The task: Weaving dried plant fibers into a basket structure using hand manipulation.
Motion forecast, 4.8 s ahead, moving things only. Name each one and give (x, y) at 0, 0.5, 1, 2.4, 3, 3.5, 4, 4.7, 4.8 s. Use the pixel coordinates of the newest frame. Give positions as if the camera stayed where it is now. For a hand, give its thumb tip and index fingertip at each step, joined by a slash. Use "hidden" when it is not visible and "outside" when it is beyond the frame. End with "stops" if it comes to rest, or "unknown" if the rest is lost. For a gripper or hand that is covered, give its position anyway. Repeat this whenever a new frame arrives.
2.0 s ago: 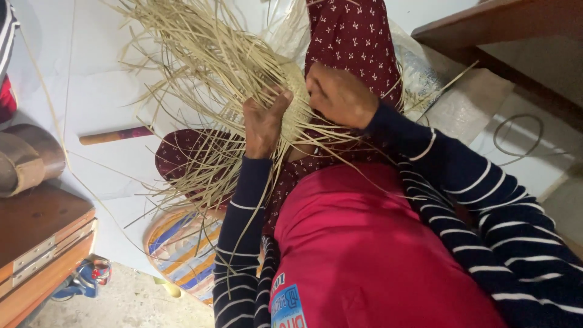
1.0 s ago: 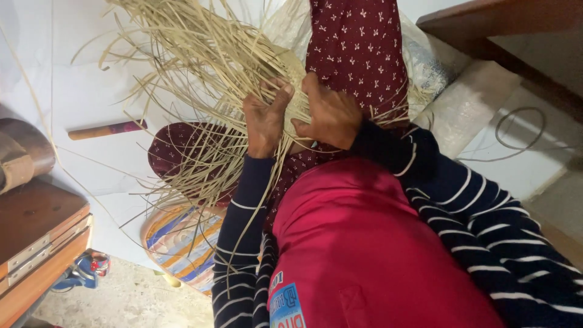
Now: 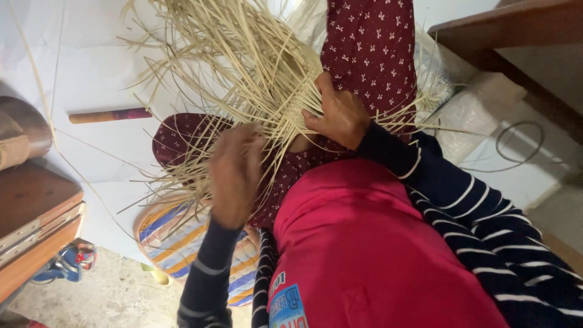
left hand: (262, 136)/(251, 124) (288, 113)/(288, 114) (285, 124)/(284, 120) (286, 117)/(288, 119) (286, 118)/(288, 119) (290, 121)/(291, 126) (285, 120)/(289, 123) (290, 124)/(295, 126) (290, 123)/(294, 127)
right hand: (305, 115)/(318, 90) (310, 114)/(321, 92) (309, 112)/(320, 93) (307, 138)/(318, 141) (284, 117)/(284, 104) (290, 111)/(292, 111) (285, 116)/(290, 113) (297, 136)/(299, 132) (298, 133)/(299, 130)

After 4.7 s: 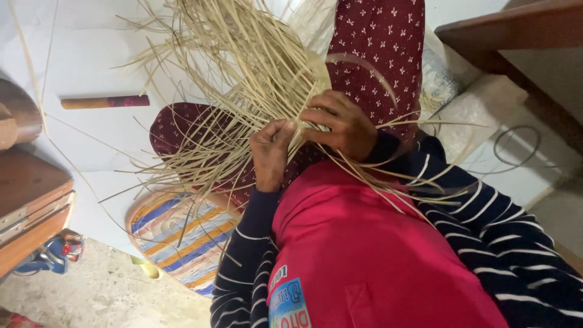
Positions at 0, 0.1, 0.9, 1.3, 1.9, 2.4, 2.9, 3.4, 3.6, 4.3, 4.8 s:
left hand: (293, 122)/(297, 125) (293, 122)/(297, 125) (290, 125)/(295, 130) (294, 126)/(296, 127) (294, 125)/(298, 128) (293, 125)/(297, 124) (298, 123)/(299, 127) (297, 123)/(298, 126) (294, 120)/(298, 127) (301, 127)/(301, 133) (294, 121)/(293, 136)
right hand: (300, 134)/(301, 130) (301, 132)/(302, 128) (293, 133)/(295, 121) (297, 129)/(294, 125) (296, 122)/(293, 117) (323, 113)/(309, 117) (283, 121)/(293, 112) (301, 129)/(294, 120) (303, 127)/(305, 126) (293, 112)/(294, 119) (302, 125)/(301, 125)

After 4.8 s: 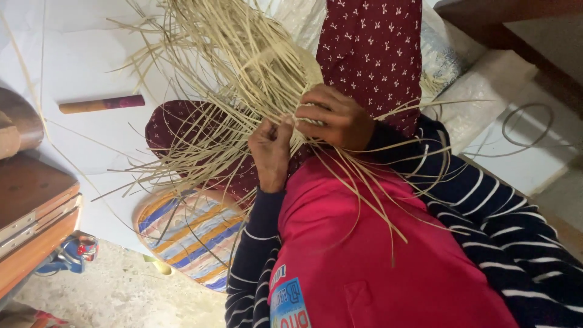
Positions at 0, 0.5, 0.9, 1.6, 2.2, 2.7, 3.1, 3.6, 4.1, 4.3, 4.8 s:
left hand: (288, 118)/(289, 133) (295, 124)/(292, 129) (290, 119)/(292, 113) (292, 121)/(295, 122) (291, 117)/(289, 119) (291, 117)/(293, 115) (297, 119)/(294, 126) (296, 120)/(295, 120) (292, 116)/(296, 118) (294, 116)/(298, 117) (301, 121)/(294, 110)
right hand: (297, 122)/(296, 122) (295, 119)/(293, 107) (300, 119)/(297, 119) (289, 113)/(296, 109) (306, 109)/(298, 101) (303, 123)/(299, 119) (292, 99)/(293, 101) (288, 112)/(295, 113) (298, 131)/(297, 122) (299, 129)/(300, 117) (293, 108)/(287, 100)

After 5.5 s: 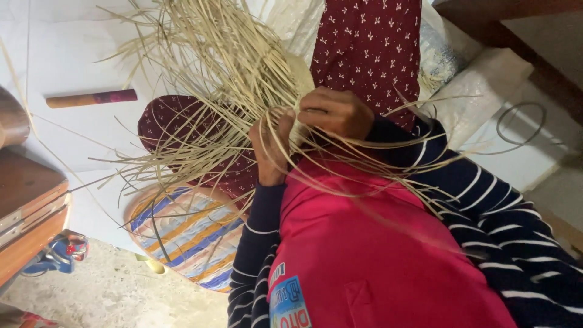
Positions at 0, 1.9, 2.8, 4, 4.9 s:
left hand: (288, 111)/(292, 121) (291, 103)/(292, 103) (297, 103)/(293, 92) (282, 74)/(279, 81) (282, 69)/(266, 81)
right hand: (302, 118)/(298, 114) (346, 80)/(329, 87) (307, 86)/(293, 78) outside (331, 119)/(315, 81)

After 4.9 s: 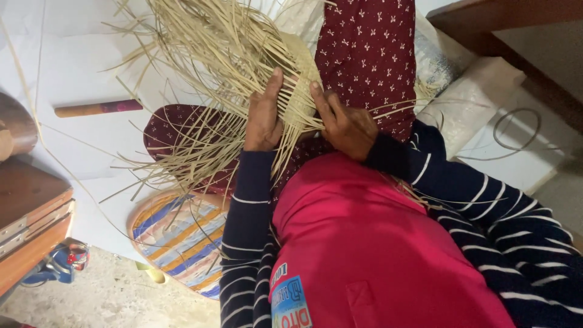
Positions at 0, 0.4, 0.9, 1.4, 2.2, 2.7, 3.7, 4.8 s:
left hand: (281, 71)/(266, 84) (278, 71)/(281, 83) (275, 71)/(282, 86) (273, 72)/(289, 94) (304, 72)/(294, 85) (296, 81)/(287, 83) (283, 90)/(281, 100) (304, 87)/(288, 113)
right hand: (330, 120)/(313, 83) (328, 116)/(309, 85) (327, 114)/(301, 89) (324, 115)/(294, 99) (306, 128)/(294, 106) (318, 81)/(294, 64) (244, 199)/(235, 182) (277, 152)/(288, 160)

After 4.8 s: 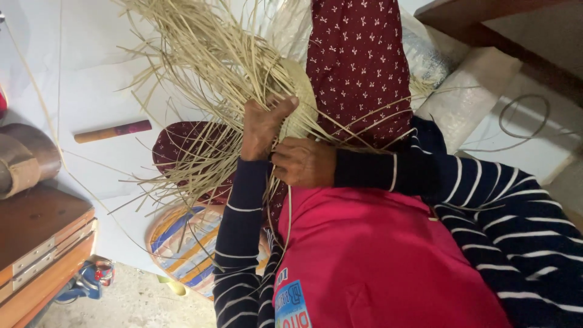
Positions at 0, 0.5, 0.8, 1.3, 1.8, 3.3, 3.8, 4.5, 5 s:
partly woven straw basket with loose fibers: (262, 84) (262, 86) (261, 88) (261, 91) (259, 88) (257, 95) (254, 94) (255, 92) (249, 93)
left hand: (295, 98)/(282, 124) (293, 104)/(290, 105) (291, 102)/(287, 99) (242, 147)/(241, 153) (287, 102)/(283, 105) (278, 137)/(277, 138) stops
right hand: (274, 162)/(286, 169) (269, 175)/(279, 177) (303, 115)/(311, 95) (294, 122)/(308, 101) (294, 126)/(303, 106) (295, 121)/(291, 142) (285, 153)/(299, 154) (328, 136)/(330, 136) (290, 114)/(286, 113)

